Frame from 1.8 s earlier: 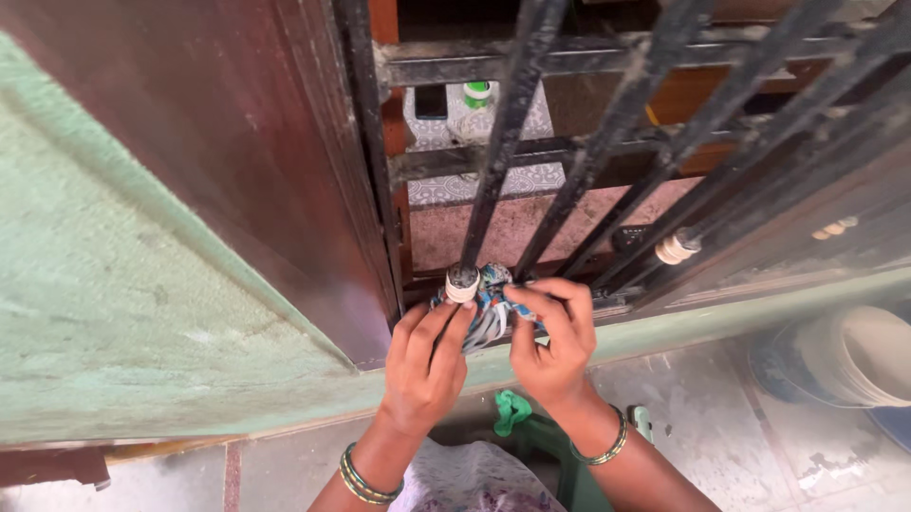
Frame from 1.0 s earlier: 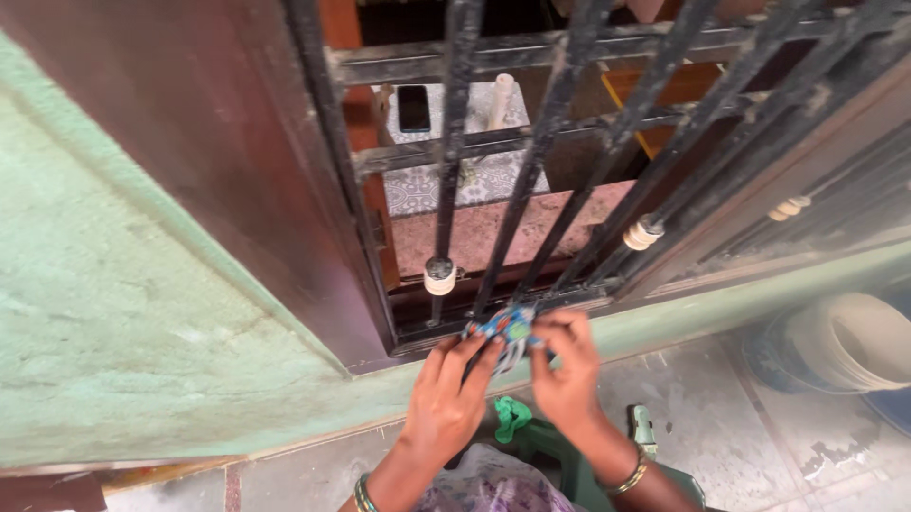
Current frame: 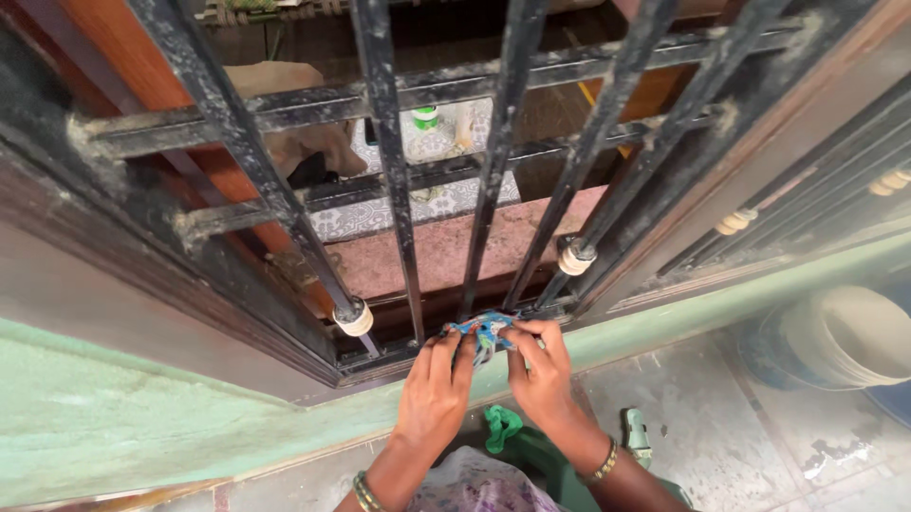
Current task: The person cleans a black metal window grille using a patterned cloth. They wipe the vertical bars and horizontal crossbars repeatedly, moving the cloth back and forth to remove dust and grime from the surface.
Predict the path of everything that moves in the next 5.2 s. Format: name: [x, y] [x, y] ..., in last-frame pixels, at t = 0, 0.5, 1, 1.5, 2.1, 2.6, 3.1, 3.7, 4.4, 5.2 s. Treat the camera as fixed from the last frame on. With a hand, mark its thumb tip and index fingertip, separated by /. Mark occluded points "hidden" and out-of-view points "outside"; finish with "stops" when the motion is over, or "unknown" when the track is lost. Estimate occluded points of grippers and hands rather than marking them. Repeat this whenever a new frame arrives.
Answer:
blue patterned cloth: [485, 334] [588, 196] [549, 272] [532, 291] [518, 318] [461, 305] [381, 320] [376, 333] [429, 384] [512, 312]
left hand: [457, 368]/[468, 334] [515, 240]/[549, 194] [496, 308]/[514, 272] [488, 331]/[502, 294] [493, 350]/[504, 320] [405, 345]/[424, 309] [329, 356]/[329, 314] [340, 391]/[340, 347] [399, 438]/[411, 398] [473, 339]/[487, 320]
right hand: [517, 342]/[505, 329] [645, 199]/[647, 184] [596, 259]/[586, 249] [572, 290]/[563, 278] [552, 322]/[544, 311] [519, 306]/[509, 292] [452, 316]/[422, 305] [436, 334]/[405, 316] [470, 396]/[446, 382] [543, 312]/[535, 317]

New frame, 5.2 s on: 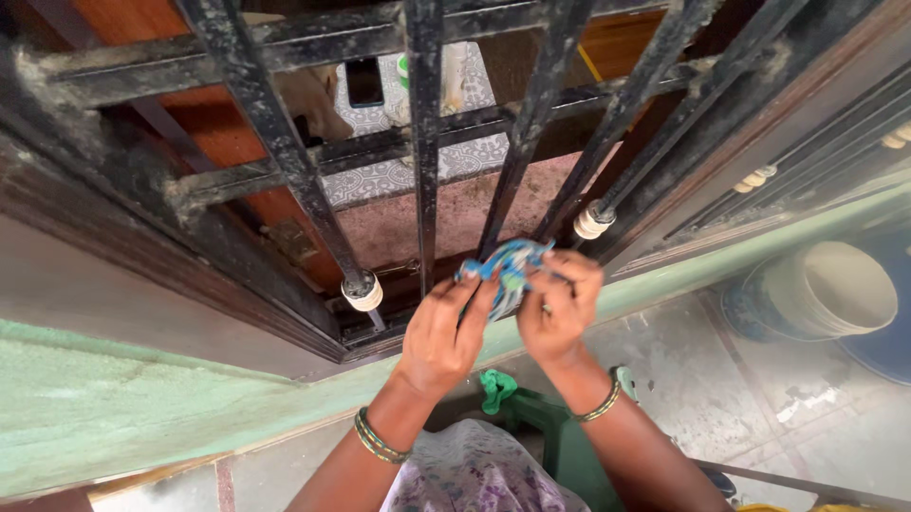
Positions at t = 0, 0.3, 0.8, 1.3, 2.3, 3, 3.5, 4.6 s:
blue patterned cloth: [510, 272] [495, 341] [613, 139] [536, 244] [514, 282] [421, 217] [442, 323] [387, 315]
left hand: [472, 300]/[486, 279] [468, 373]/[480, 339] [556, 182]/[584, 145] [492, 296]/[507, 258] [489, 316]/[498, 282] [373, 255]/[382, 212] [422, 367]/[425, 334] [355, 361]/[358, 324]
right hand: [539, 271]/[532, 275] [525, 350]/[509, 337] [655, 160]/[650, 142] [588, 247]/[564, 229] [550, 292]/[533, 276] [492, 212]/[460, 193] [480, 326]/[461, 318] [431, 326]/[409, 313]

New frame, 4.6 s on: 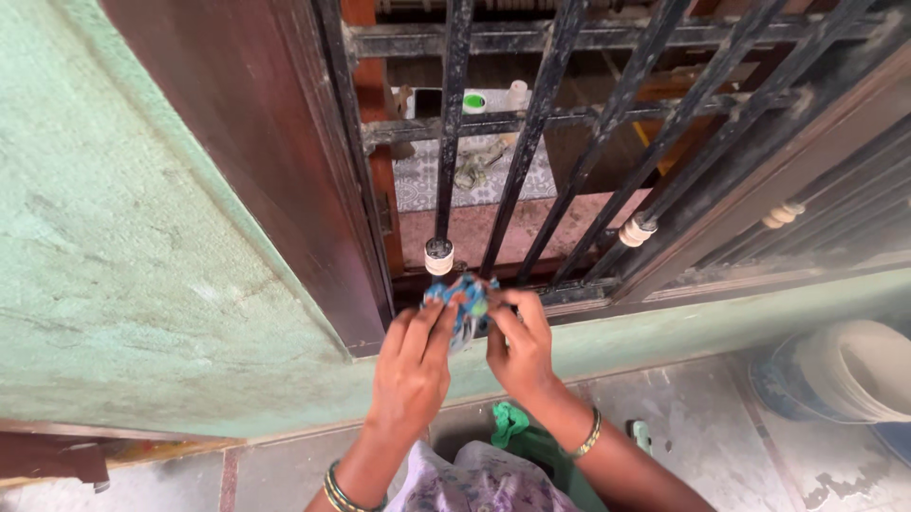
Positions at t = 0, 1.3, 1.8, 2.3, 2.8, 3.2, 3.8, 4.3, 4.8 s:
blue patterned cloth: [467, 303] [625, 205] [581, 272] [614, 267] [652, 214] [613, 265] [594, 285] [586, 289] [539, 216]
left hand: [435, 339]/[447, 303] [566, 245]/[592, 200] [547, 288]/[563, 274] [565, 296]/[598, 267] [598, 240]/[635, 205] [576, 310]/[595, 269] [550, 310]/[575, 280] [550, 318]/[572, 286] [491, 243]/[507, 207]
right hand: [499, 321]/[485, 304] [665, 230]/[666, 199] [606, 279]/[602, 276] [652, 279]/[646, 259] [689, 217]/[682, 200] [659, 271]/[639, 247] [632, 285]/[622, 270] [614, 298]/[606, 280] [588, 219]/[576, 200]

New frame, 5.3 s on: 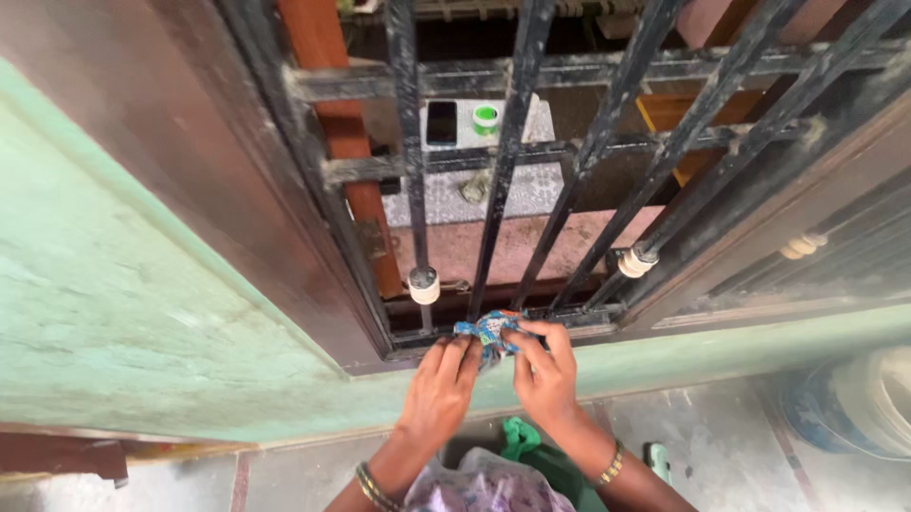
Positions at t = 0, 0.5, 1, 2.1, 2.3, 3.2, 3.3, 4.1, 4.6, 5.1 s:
blue patterned cloth: [491, 334] [458, 210] [445, 336] [466, 351] [529, 319] [545, 317] [571, 310] [605, 275] [585, 301] [562, 324]
left hand: [464, 373]/[476, 336] [398, 255]/[414, 204] [409, 367]/[422, 332] [438, 383]/[447, 352] [481, 352]/[497, 321] [514, 353]/[529, 321] [536, 338]/[554, 310] [560, 321]/[576, 286] [547, 320]/[566, 291] [539, 349]/[548, 321]
right hand: [525, 345]/[508, 333] [535, 238]/[511, 210] [488, 347]/[470, 327] [500, 362]/[487, 343] [573, 338]/[561, 314] [575, 331]/[566, 314] [605, 321]/[596, 303] [670, 287]/[639, 266] [619, 306]/[606, 291] [595, 342]/[581, 324]

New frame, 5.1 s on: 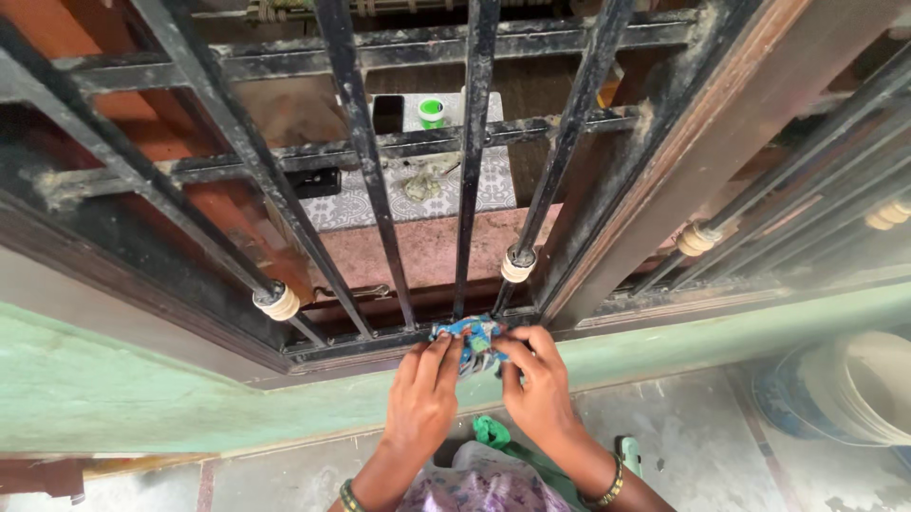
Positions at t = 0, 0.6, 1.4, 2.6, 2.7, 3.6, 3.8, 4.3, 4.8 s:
blue patterned cloth: [474, 341] [338, 236] [343, 345] [322, 344] [328, 345] [463, 265] [458, 307] [464, 341] [496, 332]
left hand: [448, 370]/[455, 340] [284, 277]/[271, 214] [307, 398]/[302, 349] [280, 377]/[276, 341] [291, 373]/[284, 344] [403, 279]/[405, 247] [410, 323]/[417, 299] [429, 380]/[444, 341] [471, 372]/[484, 339]
right hand: [512, 360]/[495, 341] [421, 261]/[375, 228] [404, 353]/[372, 333] [381, 343]/[346, 327] [385, 347]/[353, 330] [512, 273]/[490, 258] [498, 316]/[479, 310] [500, 355]/[481, 335] [525, 342]/[510, 325]

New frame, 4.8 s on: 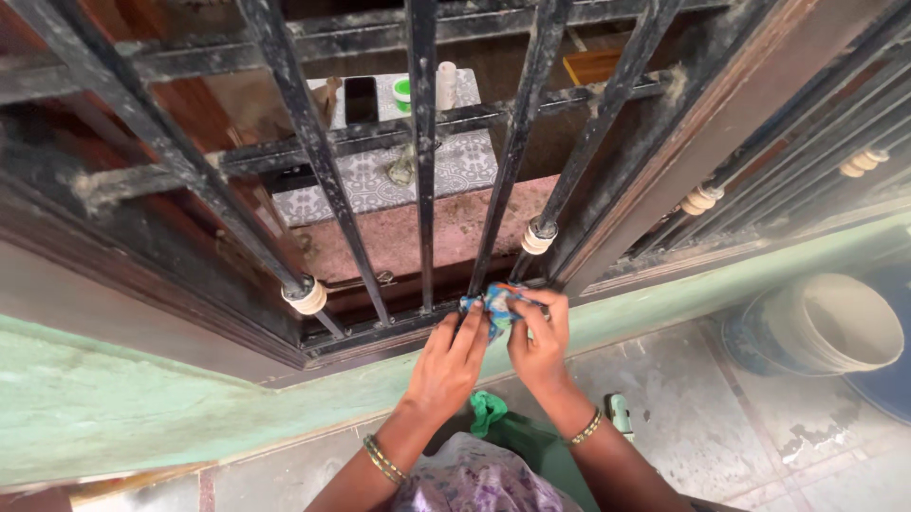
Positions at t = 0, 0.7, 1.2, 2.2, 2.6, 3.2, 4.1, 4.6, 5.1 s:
blue patterned cloth: [497, 307] [485, 322] [377, 343] [416, 341] [386, 348] [488, 320] [472, 329] [453, 329] [396, 343]
left hand: [475, 348]/[486, 314] [451, 347]/[462, 311] [349, 376]/[344, 336] [403, 358]/[404, 336] [381, 359]/[377, 336] [479, 334]/[477, 308] [461, 337]/[459, 328] [442, 340]/[443, 336] [387, 349]/[383, 337]
right hand: [525, 314]/[511, 298] [509, 334]/[505, 301] [397, 365]/[386, 325] [431, 365]/[425, 322] [414, 364]/[396, 328] [487, 332]/[493, 301] [489, 337]/[480, 314] [460, 337]/[460, 316] [418, 356]/[402, 324]

